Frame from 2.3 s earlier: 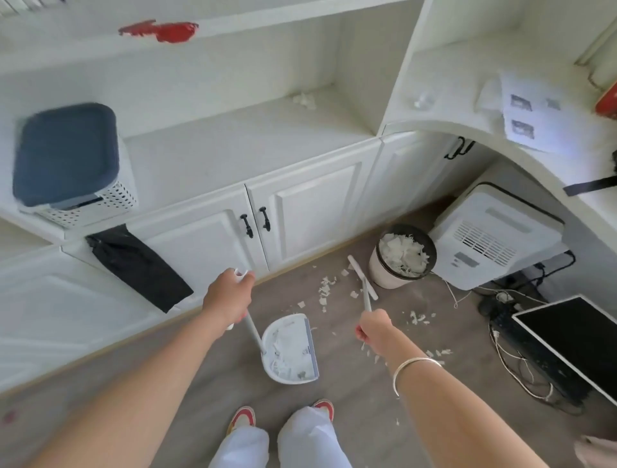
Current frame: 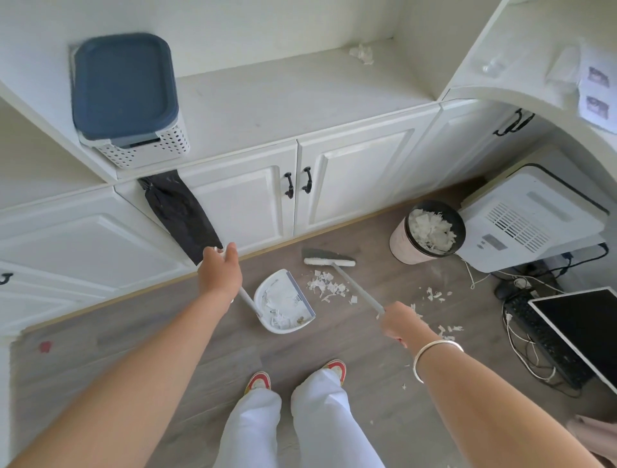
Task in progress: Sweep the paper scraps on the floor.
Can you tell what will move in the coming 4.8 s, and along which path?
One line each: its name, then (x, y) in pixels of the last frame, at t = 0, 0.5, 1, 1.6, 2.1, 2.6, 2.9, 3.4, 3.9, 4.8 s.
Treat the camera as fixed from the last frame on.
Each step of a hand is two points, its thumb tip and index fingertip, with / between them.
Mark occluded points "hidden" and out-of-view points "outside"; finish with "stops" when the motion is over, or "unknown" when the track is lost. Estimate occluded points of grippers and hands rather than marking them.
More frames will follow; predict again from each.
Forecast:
white long-handled dustpan: (282, 302) (280, 313) (278, 324) (274, 318) (268, 326) (265, 327) (262, 327) (256, 333) (239, 335) (234, 340)
white broom with gray bristles: (335, 265) (341, 307) (349, 273) (332, 283) (359, 299) (329, 313) (294, 321) (283, 322) (307, 308) (270, 321)
left hand: (229, 244)/(222, 255) (234, 245)/(224, 256) (233, 252)/(225, 260) (230, 255)/(223, 263) (219, 260)/(213, 265) (232, 257)/(226, 264) (230, 255)/(224, 259) (220, 261)/(214, 265) (186, 271)/(184, 279) (209, 259)/(206, 266)
right hand: (387, 321)/(389, 322) (425, 339)/(428, 333) (409, 331)/(405, 329) (391, 333)/(401, 331) (422, 356)/(431, 359) (372, 375)/(369, 385) (358, 385)/(353, 390) (377, 367)/(378, 375) (359, 361)/(359, 371) (370, 357)/(368, 370)

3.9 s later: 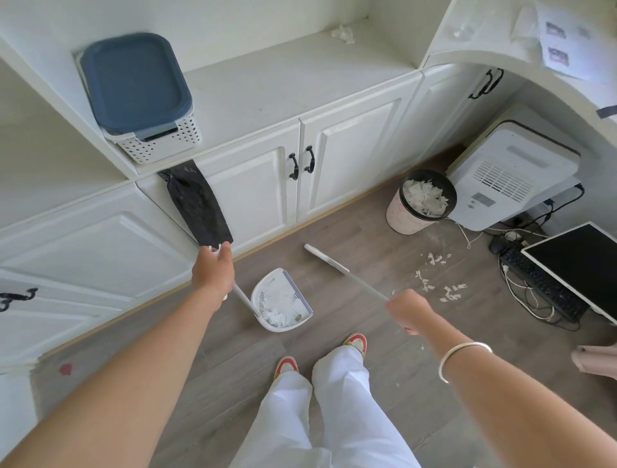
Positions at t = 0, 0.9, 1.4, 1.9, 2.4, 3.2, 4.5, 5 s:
white long-handled dustpan: (280, 300) (278, 302) (347, 279) (455, 256) (490, 241) (501, 226) (429, 275) (439, 290)
white broom with gray bristles: (337, 266) (308, 282) (429, 273) (538, 243) (554, 213) (545, 209) (507, 293) (563, 312)
left hand: (224, 246)/(219, 258) (245, 231)/(239, 241) (327, 203)/(317, 211) (436, 179)/(416, 185) (464, 176)/(440, 185) (474, 168)/(452, 177) (418, 191)/(405, 203) (416, 211)/(393, 220)
right hand: (393, 304)/(396, 310) (404, 295)/(405, 305) (485, 316)/(492, 330) (586, 289)/(586, 301) (588, 256)/(583, 258) (589, 253)/(583, 253) (591, 344)/(601, 354) (603, 369)/(598, 370)

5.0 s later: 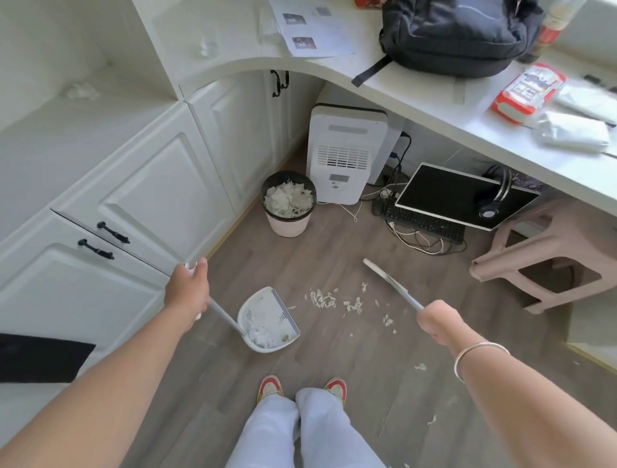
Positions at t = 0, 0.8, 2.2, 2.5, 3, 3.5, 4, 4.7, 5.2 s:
white long-handled dustpan: (267, 320) (297, 329) (241, 342) (231, 345) (218, 350) (223, 346) (288, 314) (356, 291) (409, 299)
white broom with gray bristles: (388, 278) (335, 294) (274, 325) (294, 307) (252, 338) (269, 325) (376, 334) (399, 342) (479, 373)
left hand: (199, 260)/(193, 272) (231, 266)/(221, 265) (200, 279)/(198, 288) (170, 286)/(167, 295) (156, 290)/(153, 300) (170, 270)/(167, 270) (263, 242)/(256, 251) (346, 228)/(328, 234) (408, 231)/(388, 238)
right hand: (428, 319)/(428, 319) (387, 329)/(385, 336) (350, 345)/(348, 356) (343, 349)/(340, 354) (311, 359)/(307, 365) (352, 344)/(351, 356) (435, 398)/(439, 402) (494, 399)/(495, 407) (571, 463)/outside

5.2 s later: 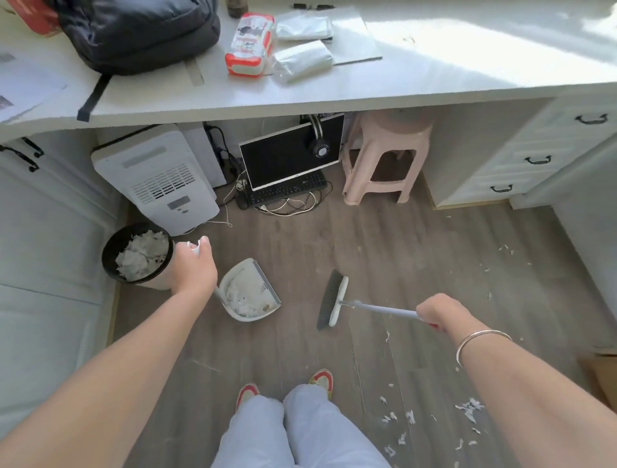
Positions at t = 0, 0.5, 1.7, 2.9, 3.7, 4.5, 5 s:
white long-handled dustpan: (248, 290) (292, 254) (326, 321) (412, 354) (429, 256) (501, 360) (515, 375)
white broom with gray bristles: (345, 302) (410, 341) (332, 426) (404, 443) (459, 321) outside (564, 422)
left hand: (198, 238)/(195, 251) (272, 187)/(264, 202) (340, 242)/(325, 245) (435, 264)/(412, 265) (470, 197)/(450, 200) (564, 294)/(533, 289) (555, 298)/(529, 301)
right hand: (429, 320)/(430, 327) (474, 398)/(487, 407) outside outside (483, 417)/(483, 432) outside outside

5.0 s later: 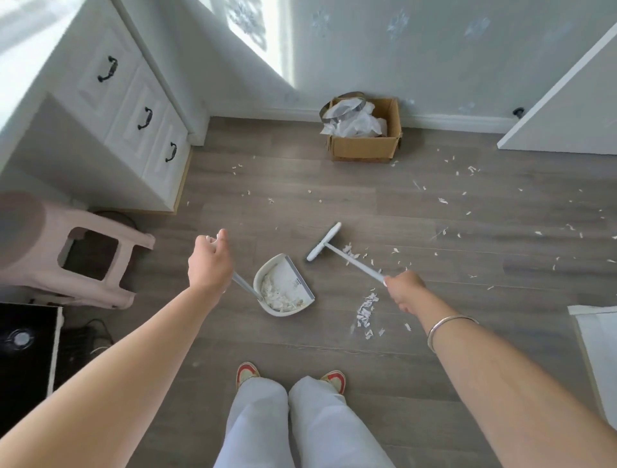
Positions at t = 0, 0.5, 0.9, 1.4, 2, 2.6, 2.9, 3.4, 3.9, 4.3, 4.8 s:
white long-handled dustpan: (282, 286) (297, 282) (336, 280) (384, 271) (393, 199) (392, 177) (394, 180) (374, 228) (358, 284) (340, 320) (325, 317)
white broom with gray bristles: (332, 248) (349, 254) (410, 287) (440, 280) (470, 219) (458, 199) (455, 205) (429, 274) (426, 332) (448, 358) (402, 338)
left hand: (221, 230)/(222, 249) (247, 221)/(243, 238) (312, 207)/(297, 222) (367, 188)/(347, 201) (388, 128)/(373, 144) (386, 118)/(374, 128) (386, 121)/(373, 132) (348, 160)/(338, 170) (336, 212)/(325, 222) (332, 238)/(319, 249) (312, 242)/(300, 250)
right hand: (387, 279)/(389, 289) (402, 293)/(406, 301) (468, 348)/(473, 359) (526, 349)/(534, 364) (502, 285)/(506, 285) (457, 254)/(461, 259) (457, 257)/(459, 262) (464, 325)/(467, 328) (489, 402)/(487, 418) (467, 425)/(469, 431) (402, 407)/(394, 411)

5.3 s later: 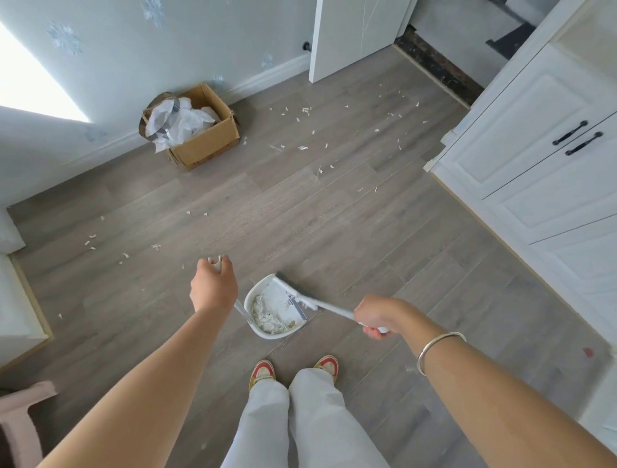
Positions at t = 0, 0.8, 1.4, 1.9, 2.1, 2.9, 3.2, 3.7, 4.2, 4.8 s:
white long-handled dustpan: (274, 307) (263, 316) (203, 345) (193, 346) (188, 348) (210, 336) (236, 334) (245, 333) (219, 334) (216, 336)
white broom with gray bristles: (305, 298) (307, 288) (287, 270) (260, 277) (231, 309) (284, 274) (303, 290) (263, 290) (315, 291) (228, 285)
left hand: (221, 256)/(215, 268) (190, 270)/(189, 282) (107, 305)/(111, 322) (87, 320)/(92, 333) (85, 323)/(90, 335) (146, 284)/(148, 296) (189, 284)/(188, 292) (193, 274)/(189, 284) (160, 272)/(156, 284) (151, 278)/(150, 290)
right hand: (364, 319)/(362, 330) (378, 298)/(373, 306) (335, 295)/(329, 303) (300, 309)/(296, 312) (281, 316)/(278, 324) (337, 298)/(331, 306) (341, 331)/(342, 335) (352, 313)/(349, 310) (353, 333)/(353, 334) (310, 319)/(307, 315)

